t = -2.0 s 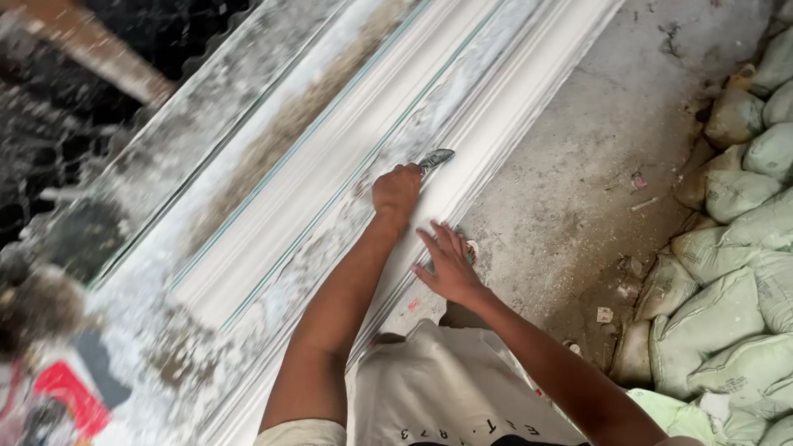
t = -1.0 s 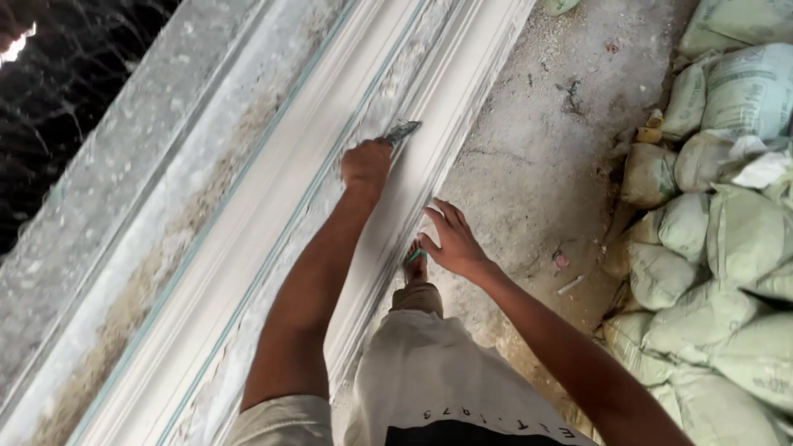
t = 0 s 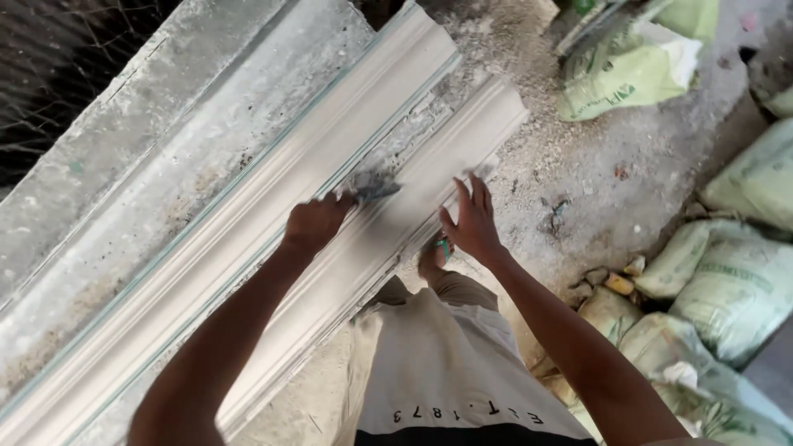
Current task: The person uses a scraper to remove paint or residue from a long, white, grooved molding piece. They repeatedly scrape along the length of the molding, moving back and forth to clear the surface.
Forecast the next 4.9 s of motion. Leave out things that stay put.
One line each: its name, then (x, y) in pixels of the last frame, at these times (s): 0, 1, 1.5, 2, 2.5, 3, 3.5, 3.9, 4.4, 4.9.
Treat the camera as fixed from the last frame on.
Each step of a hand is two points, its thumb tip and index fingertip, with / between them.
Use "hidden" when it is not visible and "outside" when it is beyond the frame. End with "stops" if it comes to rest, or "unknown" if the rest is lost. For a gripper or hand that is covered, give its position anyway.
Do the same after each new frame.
metal scraper with dark handle: (368, 193) (467, 111) (473, 89) (309, 282) outside outside outside outside outside outside
left hand: (341, 210)/(343, 196) (441, 130)/(441, 117) (465, 107)/(461, 92) (317, 302)/(307, 296) outside outside outside outside outside outside
right hand: (439, 211)/(456, 179) (458, 189)/(492, 142) (472, 175)/(493, 132) (397, 205)/(391, 186) (206, 388)/(193, 374) outside outside outside outside outside

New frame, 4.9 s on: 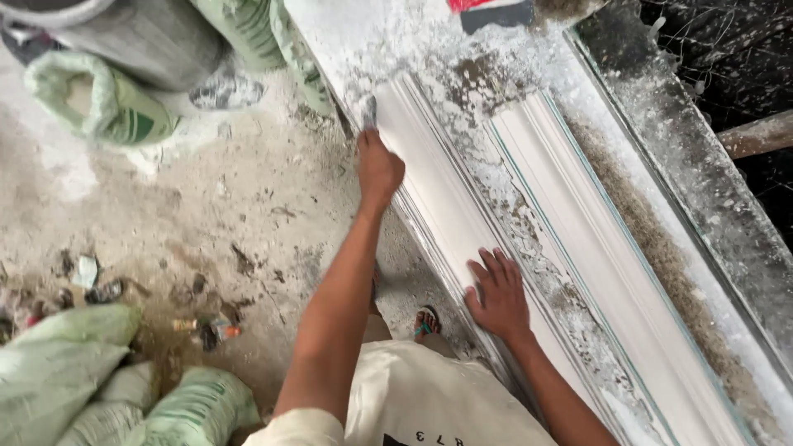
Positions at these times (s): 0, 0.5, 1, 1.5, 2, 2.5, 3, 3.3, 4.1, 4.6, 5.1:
metal scraper with dark handle: (369, 121) (347, 110) (385, 133) (425, 210) (444, 201) (488, 287) (545, 400) outside outside outside outside
left hand: (385, 155)/(370, 124) (361, 152)/(348, 121) (387, 166)/(376, 139) (402, 207)/(417, 198) (416, 185)/(427, 191) (463, 275)/(472, 282) (523, 389)/(528, 391) outside outside outside outside
right hand: (470, 286)/(472, 258) (483, 267)/(490, 241) (491, 332)/(506, 320) (489, 366)/(522, 382) (493, 335)/(525, 351) (485, 347)/(517, 360) (500, 397)/(513, 412) outside outside outside outside

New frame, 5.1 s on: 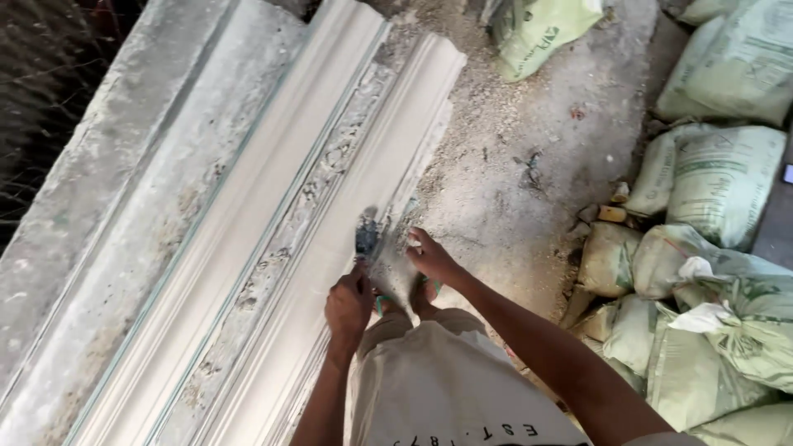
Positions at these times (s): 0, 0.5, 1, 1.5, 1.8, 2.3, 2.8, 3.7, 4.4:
metal scraper with dark handle: (365, 244) (416, 191) (438, 148) (457, 98) (408, 177) outside outside outside outside
left hand: (364, 272)/(364, 264) (421, 216)/(418, 206) (444, 175)/(442, 166) (462, 116)/(463, 112) (420, 209)/(390, 185) outside outside outside outside
right hand: (408, 250)/(411, 227) (435, 220)/(436, 206) (461, 194)/(457, 182) (479, 169)/(474, 164) (461, 188)/(455, 187) (365, 368)/(361, 362) outside outside outside

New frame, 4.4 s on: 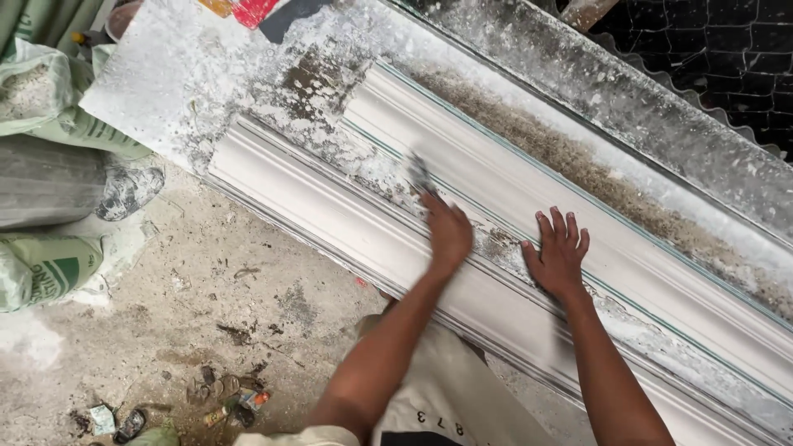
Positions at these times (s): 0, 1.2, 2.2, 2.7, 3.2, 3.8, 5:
metal scraper with dark handle: (424, 182) (384, 163) (376, 146) (460, 206) (493, 228) (472, 212) (749, 387)
left hand: (446, 198)/(411, 184) (408, 185)/(376, 165) (349, 153)/(362, 153) (433, 210)/(448, 210) (468, 235)/(486, 233) (444, 215)/(458, 217) (723, 393)/(709, 387)
right hand: (523, 244)/(539, 214) (515, 245)/(528, 211) (492, 307)/(549, 307) (488, 304)/(549, 309) (491, 308)/(554, 313) (500, 319)/(567, 325) (652, 424)/(717, 423)

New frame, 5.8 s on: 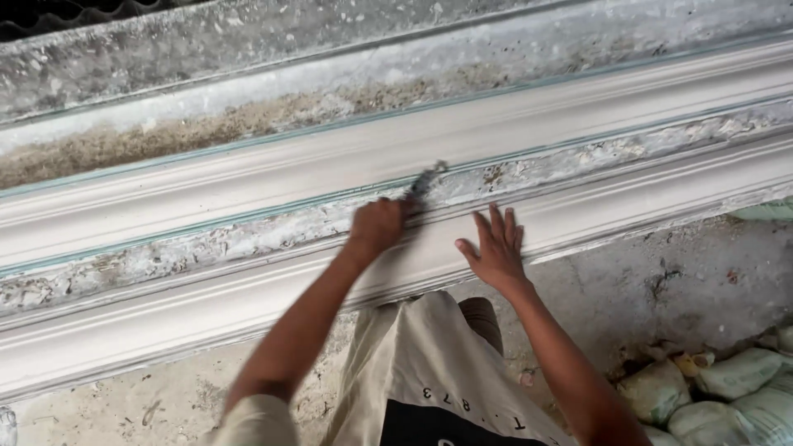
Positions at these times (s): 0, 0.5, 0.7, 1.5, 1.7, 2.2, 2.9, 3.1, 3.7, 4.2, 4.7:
metal scraper with dark handle: (416, 191) (462, 196) (576, 173) (645, 161) (618, 166) (728, 149) (746, 144) outside (765, 140) (787, 137) outside
left hand: (399, 212)/(394, 212) (444, 219)/(454, 204) (556, 196)/(563, 190) (631, 182)/(625, 184) (597, 189)/(599, 186) (714, 169)/(715, 167) (735, 165)/(731, 161) (792, 142)/(790, 135) (757, 158)/(755, 153) (778, 156)/(775, 153) outside/(791, 159)
right hand: (456, 243)/(476, 210) (574, 195)/(587, 175) (593, 196)/(601, 175) (669, 182)/(678, 163) (678, 186)/(690, 166) (764, 161)/(776, 143) outside outside outside outside outside

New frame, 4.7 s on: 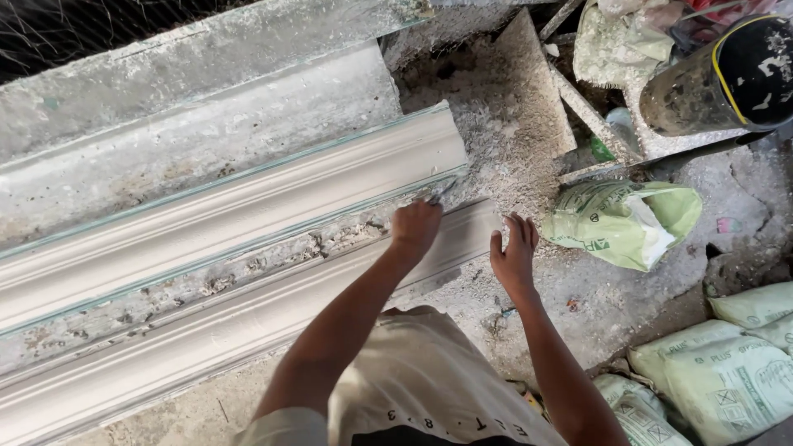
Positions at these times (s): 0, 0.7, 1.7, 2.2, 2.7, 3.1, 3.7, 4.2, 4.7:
metal scraper with dark handle: (437, 195) (432, 107) (377, 129) (409, 116) (249, 330) outside outside outside outside
left hand: (432, 219)/(430, 217) (409, 126)/(415, 110) (364, 130)/(355, 135) (394, 143)/(393, 117) (272, 356)/(242, 344) outside outside outside outside
right hand: (498, 236)/(507, 218) (489, 245)/(497, 229) (477, 241)/(479, 226) (473, 242)/(474, 228) (369, 241)/(365, 225) (146, 298)/(120, 286) outside outside outside

